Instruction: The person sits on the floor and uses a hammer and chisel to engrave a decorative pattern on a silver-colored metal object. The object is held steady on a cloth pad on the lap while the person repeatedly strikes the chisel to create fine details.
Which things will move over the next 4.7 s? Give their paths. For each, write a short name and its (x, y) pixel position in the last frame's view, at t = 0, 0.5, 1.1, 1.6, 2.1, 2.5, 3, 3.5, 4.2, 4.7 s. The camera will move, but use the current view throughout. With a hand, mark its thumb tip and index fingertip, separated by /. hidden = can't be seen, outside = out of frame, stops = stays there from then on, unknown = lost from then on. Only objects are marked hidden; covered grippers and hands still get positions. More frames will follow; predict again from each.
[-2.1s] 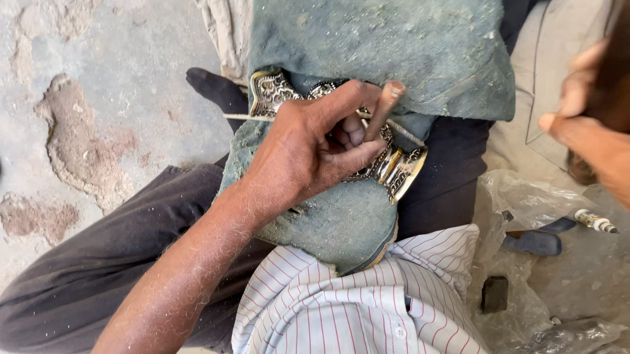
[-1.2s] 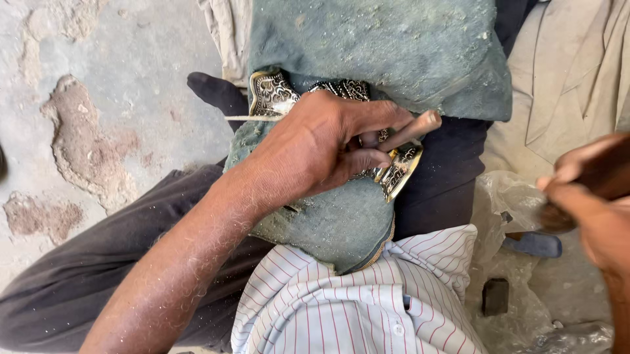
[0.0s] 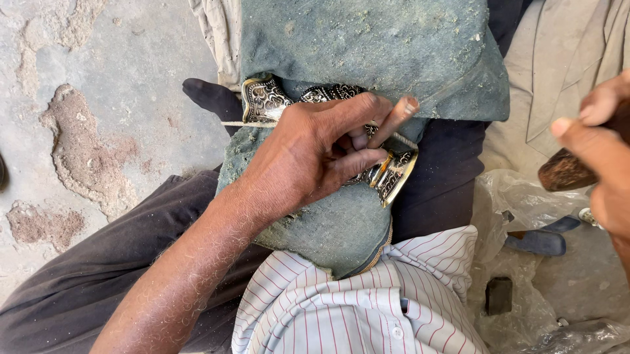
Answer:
metal chisel: (391, 124) (413, 133) (398, 119) (403, 118) (403, 122) (407, 123) (406, 128) (425, 149) (429, 160) (427, 149)
wooden mallet stick: (586, 159) (597, 147) (613, 159) (615, 121) (529, 123) (620, 123) (526, 126) (589, 188) (580, 207) (586, 237)
left hand: (384, 161)/(390, 116) (391, 168)/(410, 122) (386, 156)/(397, 106) (391, 153)/(406, 101) (390, 154)/(409, 103) (391, 157)/(410, 103) (388, 161)/(412, 108) (394, 174)/(441, 129) (405, 177)/(444, 149) (399, 175)/(442, 132)
right hand: (558, 141)/(575, 114) (517, 168)/(534, 144) (568, 153)/(573, 150) (562, 158)/(570, 145) (563, 161)/(571, 157) (551, 163)/(569, 147) (561, 162)/(574, 161) (512, 217)/(531, 213) (493, 222)/(509, 218) (520, 245)/(543, 226)

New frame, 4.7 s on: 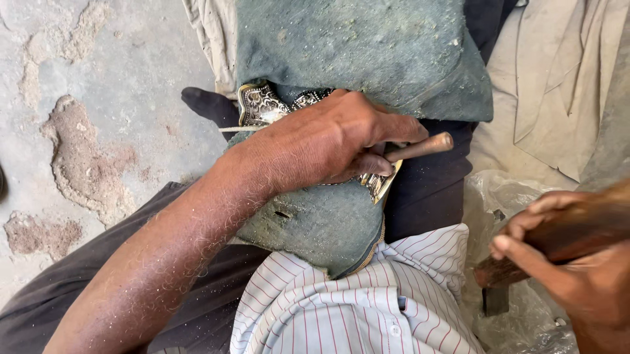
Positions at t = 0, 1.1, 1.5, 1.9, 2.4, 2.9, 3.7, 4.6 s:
metal chisel: (416, 149) (417, 147) (417, 149) (418, 148) (371, 111) (416, 160) (421, 176) (276, 135)
wooden mallet stick: (574, 232) (589, 213) (527, 183) (521, 190) (569, 265) (582, 246) (572, 274) (493, 168)
left hand: (391, 175)/(430, 133) (391, 173)/(431, 130) (393, 171)/(436, 130) (391, 170)/(435, 129) (373, 150)/(383, 97) (394, 181)/(436, 148) (393, 181)/(435, 165) (305, 166)/(283, 126)
right hand: (512, 243)/(533, 224) (519, 234)/(536, 225) (512, 234)/(527, 223) (517, 242)/(536, 235) (512, 259)/(535, 240) (512, 251)/(550, 226) (490, 244)/(513, 240) (483, 170)/(473, 170)

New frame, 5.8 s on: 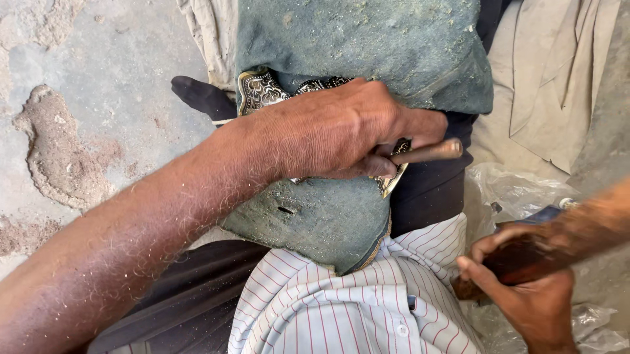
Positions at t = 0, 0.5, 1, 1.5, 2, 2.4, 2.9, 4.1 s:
metal chisel: (424, 154) (431, 178) (430, 178) (426, 174) (429, 171) (427, 167) (429, 163) (286, 93)
wooden mallet stick: (559, 241) (567, 252) (570, 267) (503, 220) (574, 263) (519, 210) (517, 201) (583, 305)
left hand: (390, 178)/(435, 138) (398, 186)/(463, 163) (400, 185)/(455, 164) (390, 187)/(451, 158) (397, 180)/(452, 155) (394, 184)/(450, 152) (399, 180)/(453, 147) (332, 113)/(306, 38)
right hand: (471, 260)/(491, 247) (477, 262)/(493, 261) (485, 250)/(513, 248) (478, 258)/(498, 243) (501, 241)/(518, 242) (485, 247)/(503, 242) (492, 240)/(511, 233) (540, 272)/(569, 274)

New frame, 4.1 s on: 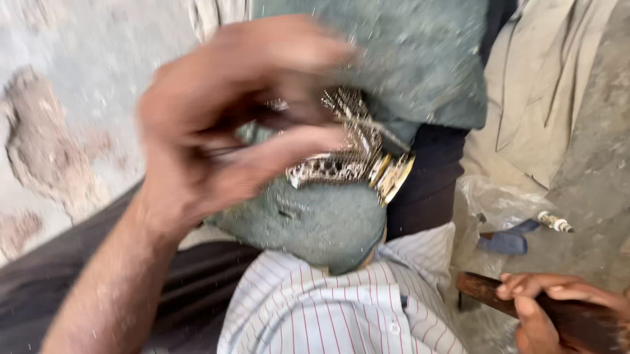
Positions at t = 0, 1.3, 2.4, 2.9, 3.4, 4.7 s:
metal chisel: (300, 103) (306, 123) (314, 126) (319, 127) (290, 126) (294, 126)
wooden mallet stick: (556, 313) (442, 11) (397, 51) (524, 14) (526, 4) (348, 18)
left hand: (342, 125)/(326, 53) (331, 150)/(300, 101) (334, 151)/(310, 102) (334, 152)/(313, 105) (318, 142)/(281, 96) (322, 146)/(294, 113)
right hand: (519, 280)/(545, 283) (520, 79)/(523, 58) (499, 68)/(484, 53) (502, 64)/(478, 52) (500, 61)/(484, 39) (501, 52)/(442, 12)

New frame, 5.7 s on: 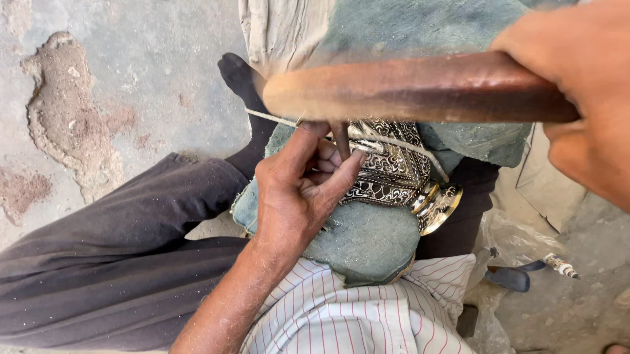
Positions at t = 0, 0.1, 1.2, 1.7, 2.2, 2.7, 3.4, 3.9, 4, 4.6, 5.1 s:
metal chisel: (342, 139) (340, 134) (408, 148) (418, 157) (424, 162) (422, 165) (393, 131) (399, 147) (400, 143) (398, 141) (398, 136)
wooden mallet stick: (418, 90) (405, 32) (581, 236) (577, 191) (612, 241) (534, 211) (596, 282) (497, 122) (530, 92) (461, 108) (469, 85)
left hand: (359, 158)/(341, 122) (358, 160)/(339, 110) (398, 183)/(436, 129) (392, 185)/(437, 138) (397, 186)/(439, 138) (395, 190)/(441, 148) (386, 170)/(379, 139) (390, 176)/(404, 127) (388, 175)/(400, 128) (387, 173)/(399, 122) (389, 167)/(397, 120)
right hand: (537, 98)/(483, 59) (530, 101)/(483, 61) (521, 199)/(558, 179) (517, 263)/(539, 256) (524, 261)/(547, 276) (521, 261)/(541, 263) (566, 212)/(571, 198) (536, 186)/(539, 171) (539, 177)/(538, 157) (528, 178)/(516, 133) (521, 156)/(511, 109)

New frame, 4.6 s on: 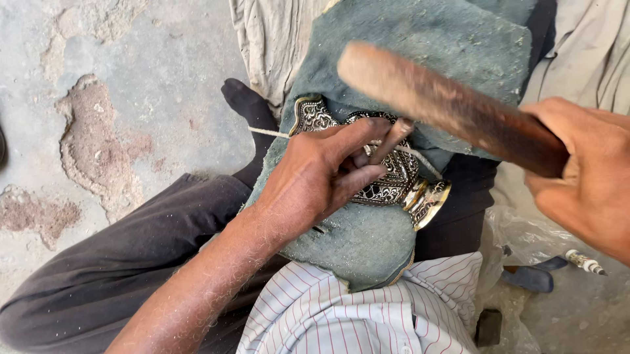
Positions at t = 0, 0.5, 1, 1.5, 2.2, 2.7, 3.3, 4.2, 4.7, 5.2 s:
metal chisel: (389, 144) (388, 139) (388, 138) (385, 139) (370, 137) (325, 141) (329, 140) (349, 135) (348, 152) (347, 162)
wooden mallet stick: (453, 108) (453, 85) (569, 81) (590, 77) (534, 82) (543, 31) (569, 27) (456, 70) (605, 38) (405, 110)
left hand: (381, 175)/(388, 125) (383, 169)/(385, 124) (384, 169)/(385, 115) (380, 174)/(385, 117) (378, 168)/(381, 117) (350, 165)/(327, 134) (351, 161)/(328, 147) (366, 164)/(346, 141) (371, 178)/(350, 139) (366, 178)/(347, 162)
right hand: (528, 171)/(510, 127) (513, 148)/(496, 104) (499, 130)/(511, 111) (545, 161)/(528, 126) (566, 135)/(585, 123) (538, 103)/(549, 84) (522, 91)/(519, 62) (543, 91)/(516, 48) (568, 106)/(533, 65) (533, 102)/(522, 82)

